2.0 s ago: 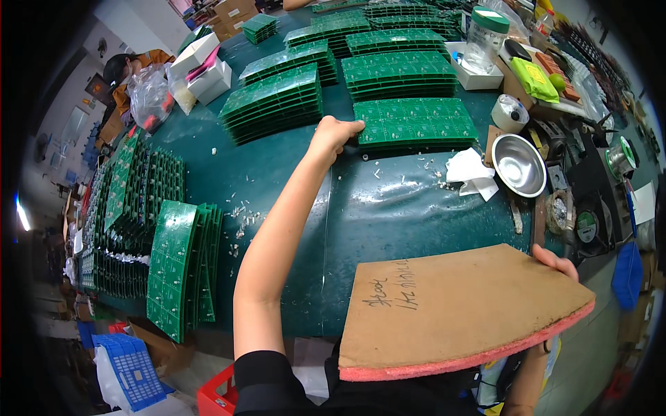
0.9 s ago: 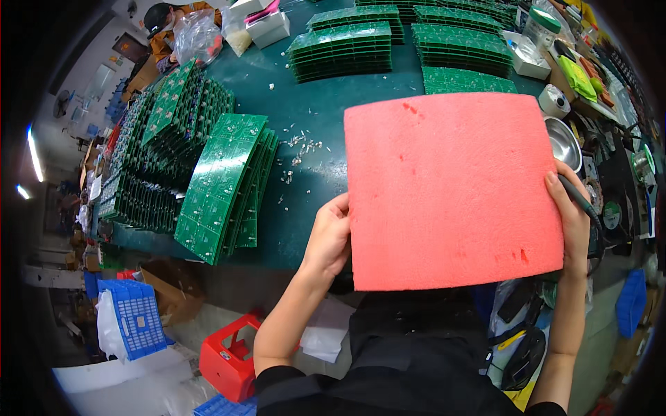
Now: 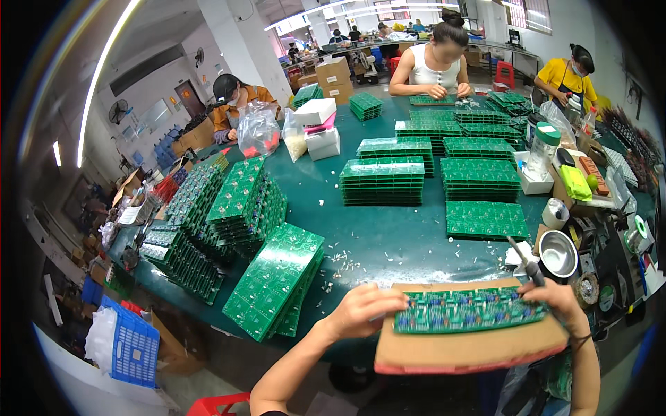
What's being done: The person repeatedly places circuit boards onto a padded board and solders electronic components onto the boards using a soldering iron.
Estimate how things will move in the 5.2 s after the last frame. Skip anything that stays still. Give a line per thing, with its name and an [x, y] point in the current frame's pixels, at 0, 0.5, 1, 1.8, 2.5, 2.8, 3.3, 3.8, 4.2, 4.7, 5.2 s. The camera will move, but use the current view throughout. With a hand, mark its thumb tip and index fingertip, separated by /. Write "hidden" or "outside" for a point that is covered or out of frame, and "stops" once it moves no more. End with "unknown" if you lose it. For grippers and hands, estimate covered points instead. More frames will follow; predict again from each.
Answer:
cardboard pad with pink foam backing: [470, 333] [452, 336] stops
green circuit board panel: [470, 310] [456, 330] [452, 324] [453, 327] [457, 330] stops
soldering iron: [532, 269] [511, 311] [454, 342] [438, 337] [456, 330] [474, 331] [486, 329] [508, 329] [517, 331] [532, 330] [526, 327]
left hand: [390, 314]/[405, 303] [386, 332]/[407, 326] [404, 316]/[403, 312] [402, 311]/[401, 308] [403, 313]/[404, 309] [405, 311]/[406, 306] [424, 314]/[427, 307] [453, 310]/[456, 305] [467, 309]/[471, 302] [467, 308]/[470, 302] [486, 305]/[488, 298]
right hand: [533, 314]/[525, 297] [515, 333]/[506, 326] [458, 359]/[458, 338] [442, 350]/[444, 331] [462, 344]/[464, 326] [482, 343]/[481, 328] [494, 340]/[494, 328] [517, 340]/[517, 329] [525, 340]/[525, 328] [541, 340]/[540, 329] [532, 335]/[531, 325]

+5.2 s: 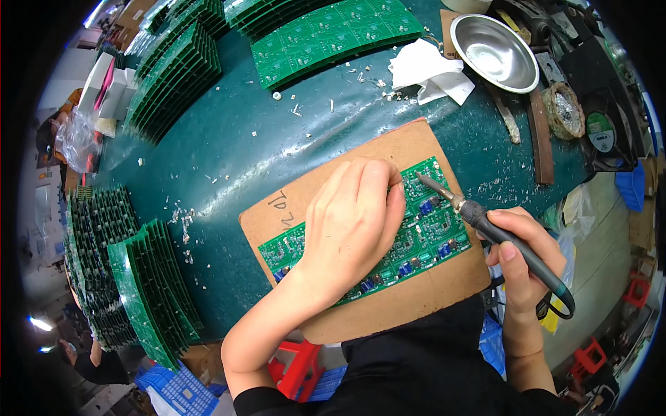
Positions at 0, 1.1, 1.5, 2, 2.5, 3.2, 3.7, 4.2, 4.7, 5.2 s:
soldering iron: [484, 224] [562, 207] [365, 327] [342, 323] [381, 320] [433, 309] [419, 302] [464, 288] [476, 285] [489, 267]
left hand: [391, 189]/[389, 180] [298, 245]/[295, 240] [285, 292]/[278, 292] [287, 285]/[282, 284] [307, 279]/[304, 281] [310, 281]/[306, 279] [345, 262]/[344, 260] [375, 252]/[376, 248] [377, 253]/[379, 247] [413, 231]/[418, 225]
right hand: [501, 243]/[494, 215] [562, 248]/[570, 213] [377, 344]/[369, 328] [359, 343]/[348, 325] [395, 344]/[394, 321] [445, 335]/[448, 313] [429, 319]/[430, 301] [476, 311]/[478, 290] [487, 308]/[489, 286] [504, 287]/[503, 267]

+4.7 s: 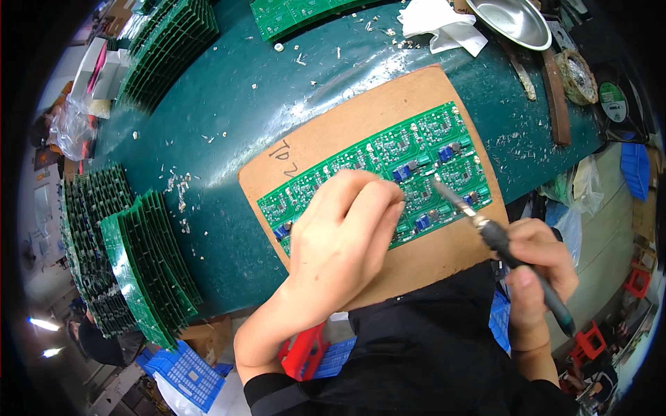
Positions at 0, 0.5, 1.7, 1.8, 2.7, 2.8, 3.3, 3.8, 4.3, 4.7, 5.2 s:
green circuit board panel: [381, 182] [381, 182] [383, 229] [385, 225] [371, 240] [371, 240] [371, 240] [377, 233] [371, 235] [369, 238] [372, 242]
soldering iron: [499, 242] [511, 224] [513, 172] [515, 168] [412, 246] [409, 258] [410, 285] [413, 226] [409, 226] [405, 233] [416, 324]
thin solder wire: hidden hidden hidden hidden [336, 316] [359, 322] [371, 337] hidden hidden hidden hidden
left hand: [389, 207]/[391, 198] [428, 183]/[434, 173] [293, 275]/[295, 276] [295, 272]/[298, 272] [349, 309]/[339, 306] [372, 319]/[354, 311] [380, 337]/[372, 333] [358, 289]/[347, 272] [352, 283]/[345, 268] [355, 283]/[349, 268] [376, 328]/[373, 326]
right hand: [512, 269]/[513, 243] [528, 247]/[526, 225] [502, 216]/[503, 208] [503, 210]/[502, 203] [389, 317]/[417, 311] [383, 325]/[410, 325] [384, 343]/[389, 349] [399, 271]/[387, 276] [399, 274]/[381, 274] [399, 282]/[380, 277] [367, 354]/[364, 364]

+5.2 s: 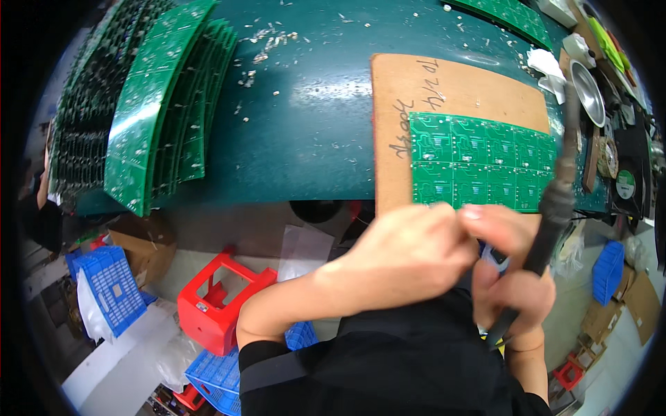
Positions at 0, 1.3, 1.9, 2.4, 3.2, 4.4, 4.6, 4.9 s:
green circuit board panel: [485, 166] [485, 166] [482, 168] [480, 168] [480, 168] [472, 165] stops
soldering iron: [554, 213] [558, 175] [533, 174] [528, 175] [544, 132] [574, 198] [570, 213] [581, 187]
thin solder wire: hidden [502, 242] hidden hidden hidden [487, 239] [493, 250] hidden
left hand: [446, 260]/[450, 254] [501, 251]/[502, 235] [435, 218]/[453, 178] [438, 211]/[454, 177] [444, 211]/[455, 177] [501, 251]/[504, 232] [505, 257]/[503, 249] [460, 239]/[478, 224]
right hand: [457, 275]/[473, 274] [510, 240]/[553, 225] [499, 210]/[515, 205] [497, 213]/[507, 210] [511, 179]/[526, 170] [517, 248]/[541, 255] [512, 263]/[546, 266] [536, 209]/[556, 211]

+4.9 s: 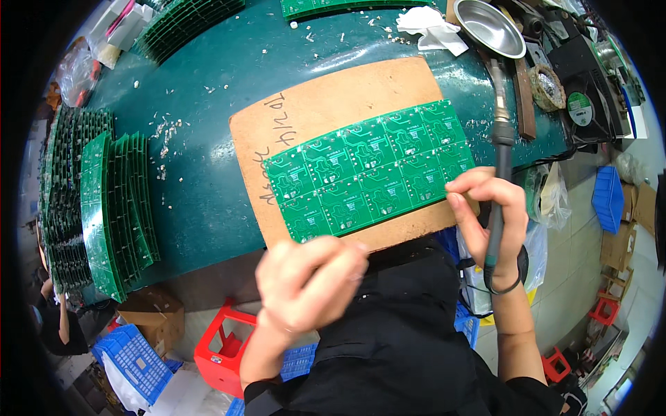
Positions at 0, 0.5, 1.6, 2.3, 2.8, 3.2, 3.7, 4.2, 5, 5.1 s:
cardboard pad with pink foam backing: [349, 158] [349, 158] [349, 158] [349, 158] [361, 154] [424, 148] [316, 127] [319, 109] [384, 128] [370, 144]
green circuit board panel: [370, 171] [365, 176] [371, 169] [361, 167] [228, 117] [204, 113] hidden hidden [338, 100] [359, 123]
soldering iron: [503, 146] [466, 153] [451, 153] [500, 150] [474, 165] [553, 154] [524, 70] [505, 78] [493, 29] [467, 53]
left hand: [355, 259]/[356, 244] [316, 244]/[306, 214] [313, 240]/[305, 213] [264, 222]/[256, 209] [154, 214]/[154, 207] [154, 198]/[156, 192] [211, 200]/[210, 183] [217, 201]/[225, 178] [234, 179]/[215, 152] [250, 174]/[247, 165]
right hand: [452, 194]/[470, 191] [436, 200]/[446, 195] [442, 209]/[442, 195] [471, 174]/[482, 173] [457, 216]/[475, 202] [554, 156]/[553, 148] [463, 41]/[491, 60] [453, 46]/[474, 51] [516, 71]/[496, 65] [479, 113]/[484, 101]

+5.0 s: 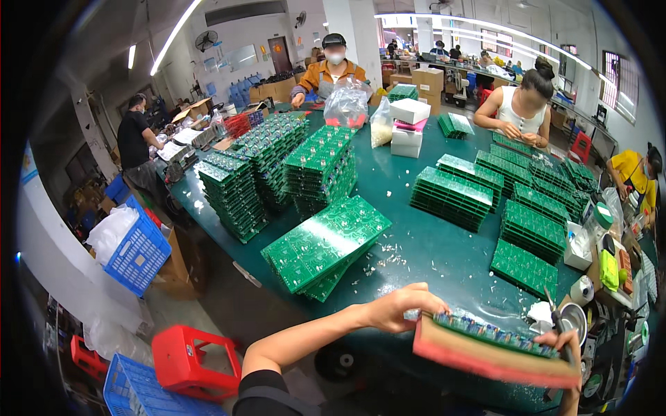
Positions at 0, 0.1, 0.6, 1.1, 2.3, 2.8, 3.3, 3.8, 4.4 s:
cardboard pad with pink foam backing: [494, 356] [478, 360] [461, 360] stops
green circuit board panel: [491, 333] [484, 347] [461, 357] [463, 363] stops
soldering iron: [562, 333] [548, 339] [522, 362] [494, 355] [496, 368] [487, 366] [512, 370] [505, 371] [560, 407]
thin solder wire: hidden hidden hidden hidden hidden [466, 339] [474, 341] [483, 343] hidden
left hand: [426, 324]/[441, 311] [425, 328]/[438, 326] [405, 341]/[422, 337] [432, 322]/[443, 310] [450, 325]/[456, 322] [460, 339]/[465, 334] [466, 332]/[471, 329] [478, 344]/[483, 338] [473, 343]/[482, 338]
right hand: [557, 353]/[554, 349] [533, 370]/[539, 365] [511, 387]/[513, 382] [489, 379]/[497, 361] [498, 382]/[499, 372] [490, 378]/[492, 368] [517, 382]/[516, 376] [509, 381]/[509, 373] [565, 393]/[573, 382]

